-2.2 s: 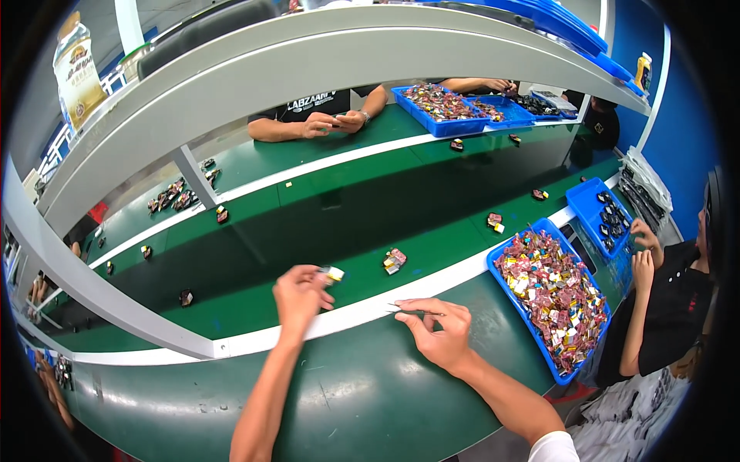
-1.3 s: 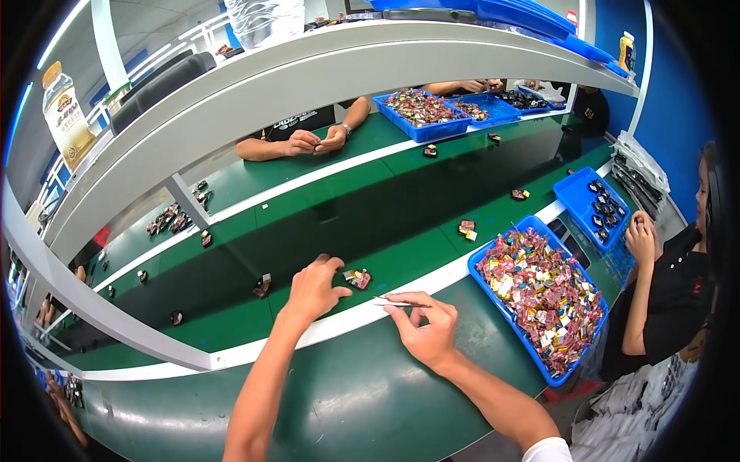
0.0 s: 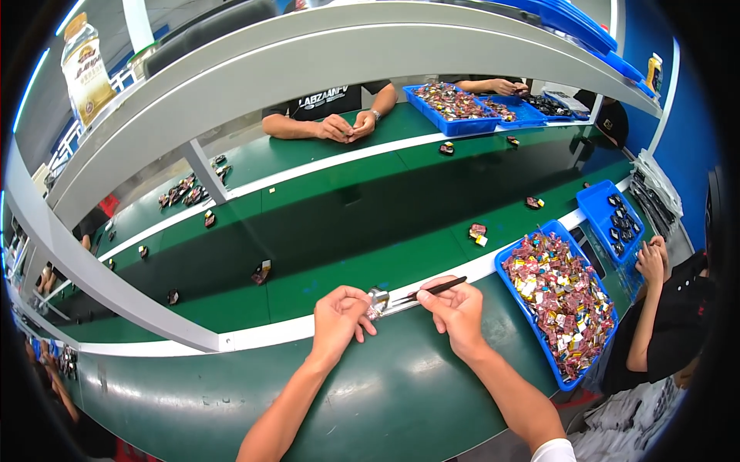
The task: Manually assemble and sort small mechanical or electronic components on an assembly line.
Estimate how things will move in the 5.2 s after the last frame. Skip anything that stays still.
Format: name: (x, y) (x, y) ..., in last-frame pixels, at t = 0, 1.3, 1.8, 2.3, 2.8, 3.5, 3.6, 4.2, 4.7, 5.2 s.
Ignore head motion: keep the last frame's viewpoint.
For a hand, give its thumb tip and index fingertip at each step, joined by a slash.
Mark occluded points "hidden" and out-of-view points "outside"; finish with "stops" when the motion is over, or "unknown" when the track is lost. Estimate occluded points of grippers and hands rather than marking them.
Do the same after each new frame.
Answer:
black tweezers: (430, 290) (423, 310) (423, 309) (424, 312) (422, 315) (421, 317) (419, 318) (416, 328) (410, 328) (420, 310)
small black housing with circuit board and battery: (377, 303) (370, 314) (375, 315) (378, 314) (379, 314) (381, 315) (380, 315) (384, 315) (380, 310) (300, 245)
left hand: (367, 297)/(368, 301) (381, 309)/(383, 310) (382, 310)/(386, 309) (379, 311)/(387, 308) (378, 311)/(387, 306) (376, 310)/(385, 308) (376, 310)/(386, 308) (386, 318)/(389, 306) (373, 305)/(374, 300) (311, 250)/(307, 248)
right hand: (420, 293)/(423, 288) (409, 317)/(414, 310) (410, 316)/(412, 312) (410, 318)/(413, 311) (406, 321)/(411, 314) (406, 323)/(410, 317) (406, 324)/(409, 319) (404, 329)/(406, 332) (399, 326)/(400, 325) (406, 312)/(412, 304)

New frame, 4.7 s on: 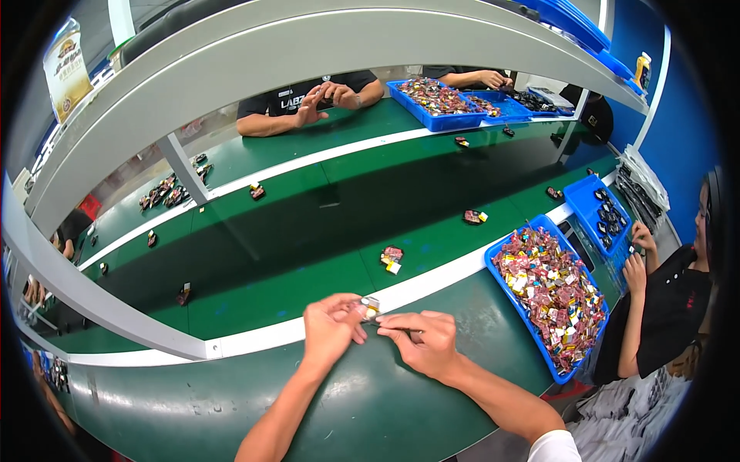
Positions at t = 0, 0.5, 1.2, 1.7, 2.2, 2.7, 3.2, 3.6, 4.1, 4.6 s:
black tweezers: (399, 327) (408, 309) (406, 303) (409, 303) (409, 309) (407, 315) (409, 307) stops
small black housing with circuit board and battery: (367, 310) (280, 244) (247, 272) stops
small black housing with circuit board and battery: (392, 259) (392, 259) (374, 268) (355, 282) (353, 313) (358, 313) (364, 313) (366, 313) stops
left hand: (359, 305)/(359, 299) (293, 249)/(289, 247) (356, 265)/(353, 262) (345, 276)/(346, 278) (355, 301)/(354, 307) (356, 306)/(355, 309) (362, 310)/(360, 310) (365, 312)/(361, 310) (366, 312)/(363, 310) (367, 311)/(371, 305)
right hand: (387, 326)/(388, 324) (393, 311)/(399, 303) (393, 304)/(399, 297) (399, 306)/(404, 299) (394, 314)/(397, 308) (390, 320)/(394, 313) (394, 314)/(396, 308) stops

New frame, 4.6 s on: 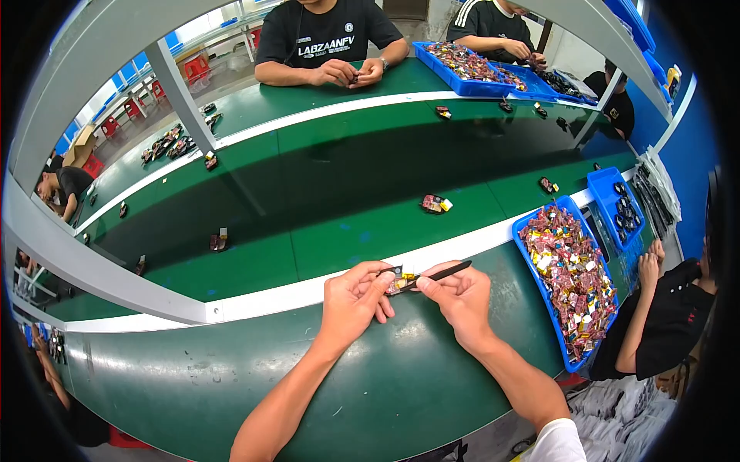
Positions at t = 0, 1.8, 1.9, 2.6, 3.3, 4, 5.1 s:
black tweezers: (439, 275) (440, 285) (440, 284) (431, 300) (427, 301) (431, 281) (436, 281)
small black housing with circuit board and battery: (399, 281) (393, 282) (392, 282) (392, 283) (404, 288) (218, 229) (218, 229)
small black housing with circuit board and battery: (436, 204) (436, 204) (436, 204) (436, 204) (436, 204) (357, 225) (396, 280)
left hand: (390, 275)/(394, 269) (390, 276)/(397, 265) (390, 276)/(398, 265) (391, 277)/(398, 268) (388, 271)/(390, 265) (345, 217)/(343, 211) (388, 275)/(385, 269)
right hand: (421, 283)/(423, 276) (419, 289)/(424, 282) (420, 289)/(425, 282) (415, 299)/(417, 297) (411, 296)/(415, 295) (419, 284)/(424, 279) (419, 285)/(424, 278)

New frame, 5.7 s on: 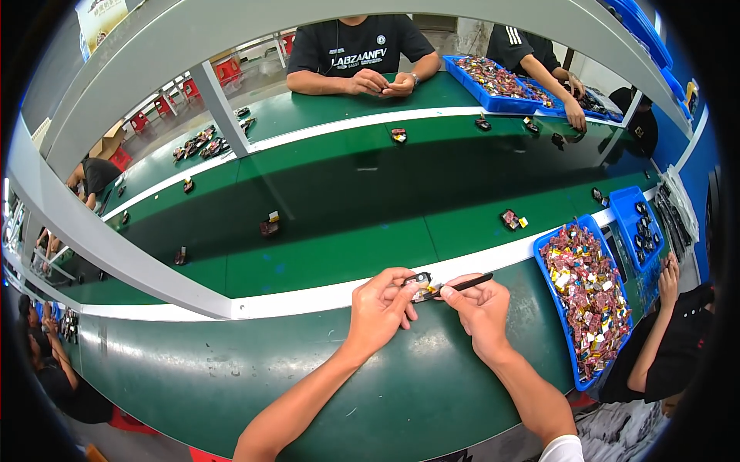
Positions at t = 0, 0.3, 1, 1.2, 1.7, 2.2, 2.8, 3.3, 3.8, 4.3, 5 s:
black tweezers: (460, 286) (459, 287) (460, 292) (459, 292) (459, 291) (456, 300) (452, 305) (449, 309) (449, 306) (452, 304) (451, 296)
small black housing with circuit board and battery: (420, 288) (418, 288) (422, 292) (422, 292) (422, 293) (420, 291) (422, 291) (419, 292) (420, 292) (421, 291) (325, 231)
left hand: (415, 286)/(414, 277) (414, 287)/(414, 277) (415, 285)/(422, 280) (415, 285)/(422, 280) (413, 286)/(421, 281) (411, 284)/(418, 281) (416, 288)/(422, 282) (422, 290)/(421, 284) (416, 291)/(418, 283) (415, 291)/(417, 283) (311, 223)/(303, 220)
right hand: (446, 291)/(447, 285) (444, 293)/(446, 286) (440, 296)/(446, 289) (442, 296)/(448, 290) (440, 296)/(446, 289) (437, 302)/(444, 299) (436, 306)/(442, 303) (433, 308)/(438, 307) (434, 306)/(437, 304) (435, 304)/(438, 300) (437, 297)/(443, 292)

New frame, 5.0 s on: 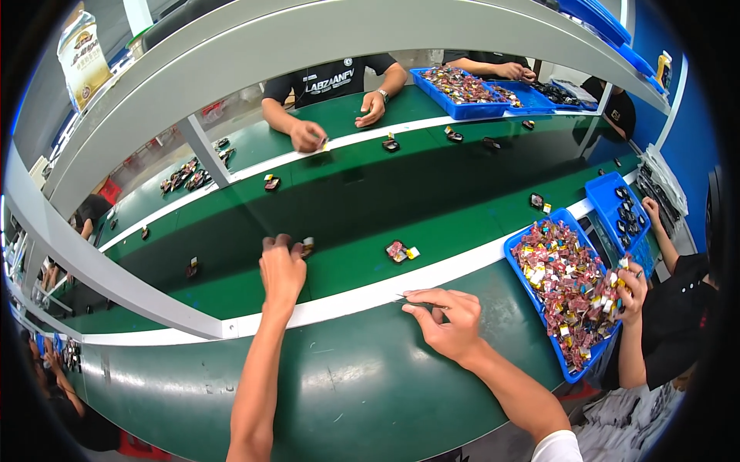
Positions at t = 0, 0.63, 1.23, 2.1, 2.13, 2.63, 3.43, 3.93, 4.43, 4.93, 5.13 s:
black tweezers: (423, 301) (425, 300) (443, 287) (442, 288) (441, 288) (441, 288) (441, 288) (444, 290) (441, 295) stops
small black housing with circuit board and battery: (301, 248) (212, 275) stops
small black housing with circuit board and battery: (400, 251) (394, 258) (396, 297) (398, 294) (398, 294) (400, 295) stops
left hand: (293, 243)/(286, 240) (387, 247)/(379, 251) (394, 291)/(394, 290) (396, 292)/(393, 288) stops
right hand: (411, 304)/(415, 298) (413, 304)/(419, 301) (425, 291)/(430, 287) (425, 292)/(428, 288) (426, 292)/(428, 289) (427, 293)/(428, 291) (427, 295)/(428, 291) (425, 296)/(429, 289) (420, 301)/(426, 295) stops

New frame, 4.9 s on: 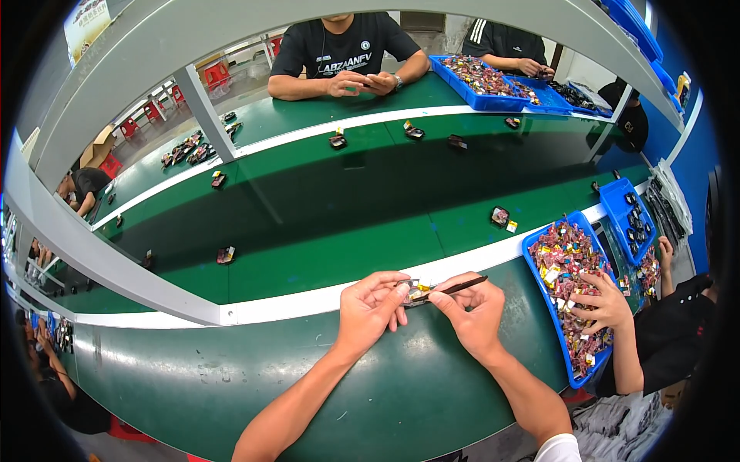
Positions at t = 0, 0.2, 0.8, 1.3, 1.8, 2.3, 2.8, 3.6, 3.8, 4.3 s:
black tweezers: (453, 289) (452, 291) (442, 307) (438, 309) (438, 293) (429, 305) (422, 305) (453, 281) (449, 284) (448, 285)
small black housing with circuit board and battery: (414, 291) (413, 290) (410, 291) (408, 290) (331, 232) (294, 238) stops
small black housing with circuit board and battery: (502, 218) (502, 218) (502, 218) (502, 218) (502, 218) (502, 218) (477, 232) (406, 303) (401, 305) (399, 305)
left hand: (405, 286)/(409, 278) (402, 285)/(407, 277) (401, 283)/(405, 277) (407, 289)/(407, 279) (335, 232)/(331, 230) (450, 215)/(449, 209) (448, 224)/(439, 222) (394, 285)/(394, 280) (395, 288)/(394, 286) (396, 288)/(395, 287)
right hand: (433, 294)/(438, 288) (431, 296)/(437, 289) (425, 304)/(429, 303) (424, 306)/(426, 308) (427, 295)/(434, 292) (417, 305)/(423, 301) (412, 307)/(418, 302) (433, 286)/(439, 280) (432, 289)/(437, 284) (430, 291)/(436, 285)

